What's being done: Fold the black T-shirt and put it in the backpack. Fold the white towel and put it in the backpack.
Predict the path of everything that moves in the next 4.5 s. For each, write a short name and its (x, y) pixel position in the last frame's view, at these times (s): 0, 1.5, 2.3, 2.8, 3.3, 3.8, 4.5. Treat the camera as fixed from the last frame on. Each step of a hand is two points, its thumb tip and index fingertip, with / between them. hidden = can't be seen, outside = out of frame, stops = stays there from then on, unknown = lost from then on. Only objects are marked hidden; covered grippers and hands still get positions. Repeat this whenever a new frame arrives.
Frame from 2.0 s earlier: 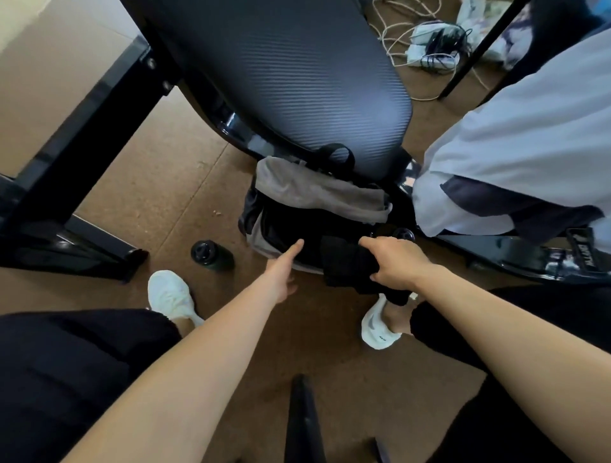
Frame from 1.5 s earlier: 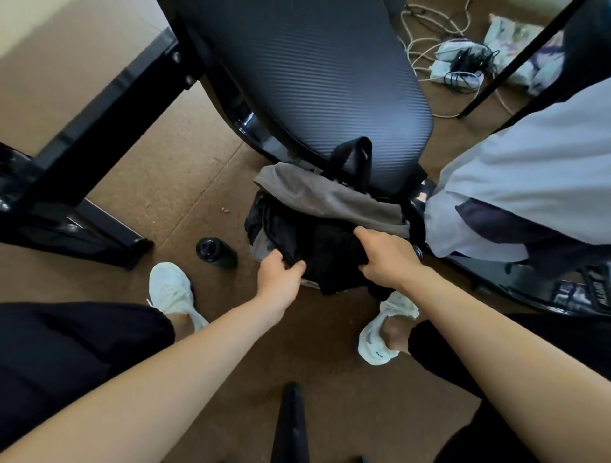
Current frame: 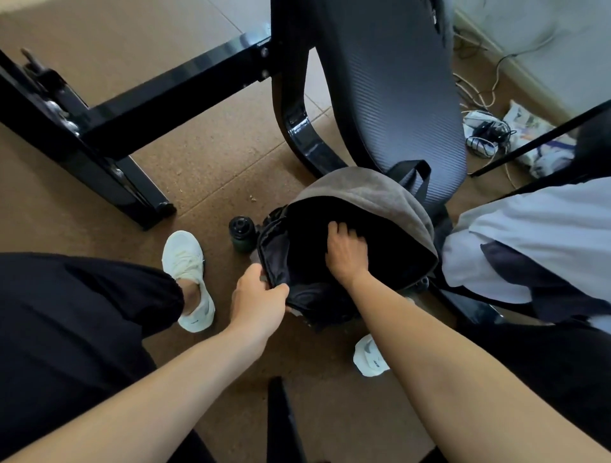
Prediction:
gray and black backpack: (344, 243) (349, 251) (340, 259) stops
white towel: (539, 224) (539, 224) outside outside (597, 248) (467, 221) (392, 217)
left hand: (282, 284)/(278, 273) (386, 229)/(376, 224) (541, 255)/(530, 266) (586, 220)/(608, 220) (541, 234)/(539, 249) (447, 195)/(447, 199) (390, 200)/(346, 190)
right hand: (329, 254)/(335, 228) (487, 272)/(484, 270) (604, 271)/outside outside (598, 270)/outside (543, 249)/(549, 235) (502, 210)/(501, 216)

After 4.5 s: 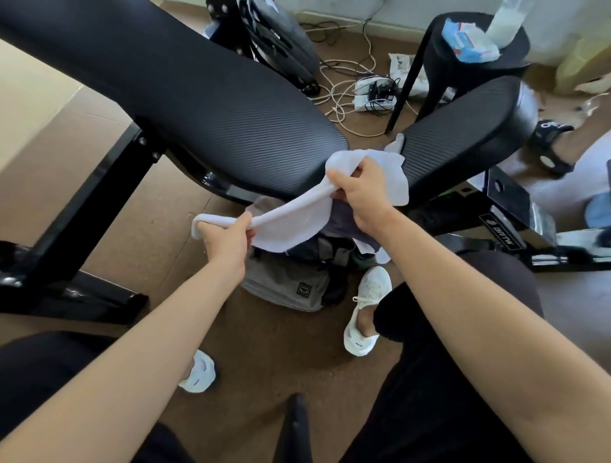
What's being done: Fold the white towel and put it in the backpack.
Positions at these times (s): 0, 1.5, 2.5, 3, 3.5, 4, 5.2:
white towel: (301, 212) (223, 313) (242, 321) (253, 318) (234, 348) (243, 353) (236, 370)
left hand: (248, 210)/(223, 218) (145, 307)/(144, 317) (145, 302)/(145, 320) (198, 308)/(213, 308) (235, 318)/(242, 313) (258, 346)/(252, 302) (225, 320)/(223, 309)
right hand: (327, 173)/(337, 176) (314, 257)/(310, 255) (317, 257)/(341, 265) (291, 264)/(287, 275) (251, 317)/(246, 292) (254, 311)/(248, 295) (237, 307)/(241, 319)

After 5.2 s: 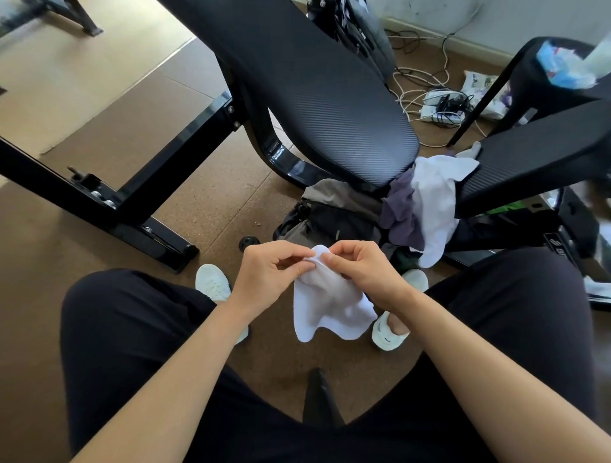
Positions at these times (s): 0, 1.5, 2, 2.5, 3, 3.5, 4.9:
white towel: (327, 298) (308, 265) (304, 256) (299, 266) (302, 260) (330, 296) (327, 277)
left hand: (310, 263)/(311, 252) (233, 229)/(233, 226) (228, 224)/(234, 221) (220, 227)/(225, 225) (231, 236)/(234, 234) (311, 273)/(316, 274) (297, 265)/(303, 256)
right hand: (322, 254)/(322, 265) (375, 239)/(381, 225) (376, 239)/(374, 240) (364, 248)/(362, 242) (367, 241)/(374, 249) (332, 268)/(333, 260) (358, 261)/(342, 240)

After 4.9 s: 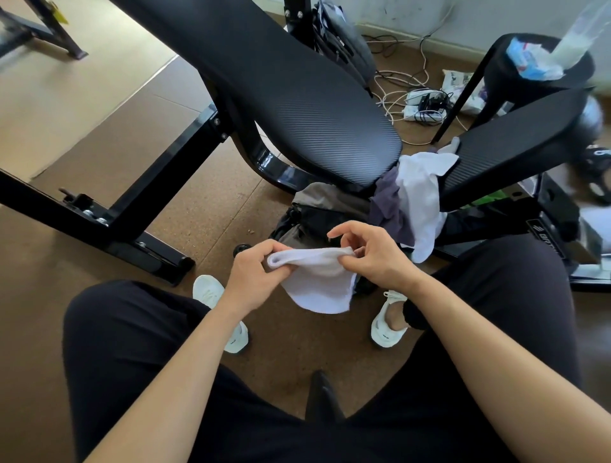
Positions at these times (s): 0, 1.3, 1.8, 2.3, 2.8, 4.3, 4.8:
white towel: (317, 277) (344, 247) (321, 254) (306, 272) (300, 279) (303, 257) (301, 263)
left hand: (287, 267)/(293, 258) (302, 284)/(298, 282) (259, 246)/(258, 245) (272, 254)/(267, 257) (290, 258)/(287, 255) (295, 255)/(277, 238) (303, 271)/(271, 245)
right hand: (345, 258)/(329, 239) (388, 192)/(396, 210) (382, 215)/(389, 231) (328, 249)/(333, 224) (299, 276)/(301, 239) (325, 250)/(322, 239) (311, 267)/(311, 230)

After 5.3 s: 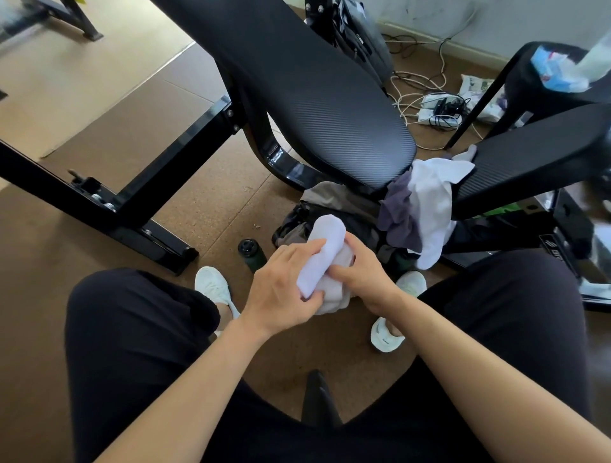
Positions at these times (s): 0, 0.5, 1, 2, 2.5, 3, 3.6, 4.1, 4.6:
gray and black backpack: (334, 220) (334, 220) (334, 220) (334, 220) (341, 223) (334, 221) (316, 238) (316, 239) (304, 240)
white towel: (325, 263) (319, 268) (320, 284) (349, 258) (370, 241) (362, 206) (363, 209) (376, 204) (345, 173)
left hand: (323, 289)/(318, 242) (306, 258)/(307, 246) (333, 299)/(320, 274) (338, 201)/(326, 223) (320, 226)/(311, 219) (311, 224)/(310, 214) (288, 258)/(290, 242) (276, 264)/(284, 251) (253, 256)/(262, 250)
right hand: (319, 264)/(325, 236) (331, 242)/(324, 235) (332, 265)/(352, 231) (366, 254)/(377, 243) (380, 232)/(397, 226) (368, 202)/(381, 200) (360, 204)/(360, 206) (371, 199)/(364, 202) (339, 174)/(341, 171)

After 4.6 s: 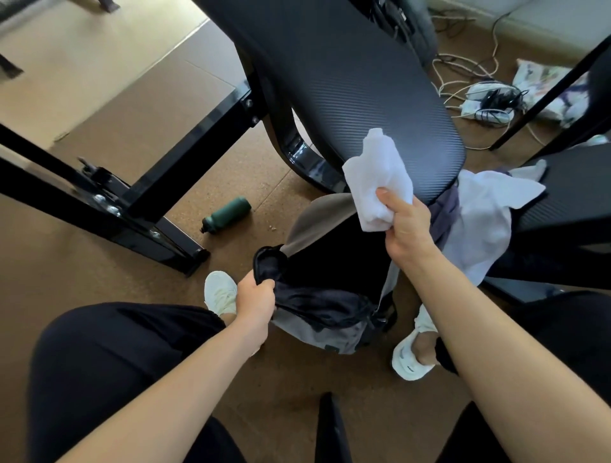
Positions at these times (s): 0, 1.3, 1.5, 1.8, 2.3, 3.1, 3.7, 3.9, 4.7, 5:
gray and black backpack: (329, 275) (349, 249) (349, 251) (352, 250) (358, 247) (369, 248) (381, 260) stops
white towel: (378, 181) (347, 241) (343, 263) (348, 254) (348, 254) (348, 254) hidden hidden hidden hidden
white towel: (485, 218) (485, 218) (485, 218) (485, 218) (485, 218) (478, 218) (518, 202) (539, 190) (370, 335) (336, 348)
left hand: (268, 285)/(279, 278) (298, 297)/(292, 277) (305, 290)/(296, 270) (311, 288)/(301, 265) (320, 279)/(304, 262) (335, 270)/(312, 262) (376, 241)/(363, 220) (385, 242)/(374, 222) (374, 345)/(389, 290) (319, 328)/(306, 351)
right hand: (377, 194)/(378, 188) (359, 254)/(355, 235) (349, 282)/(349, 256) (355, 286)/(359, 264) (421, 266)/(422, 265) (497, 209)/(501, 231) (605, 141)/(593, 147) outside (359, 312)/(355, 320) (355, 372)/(362, 356)

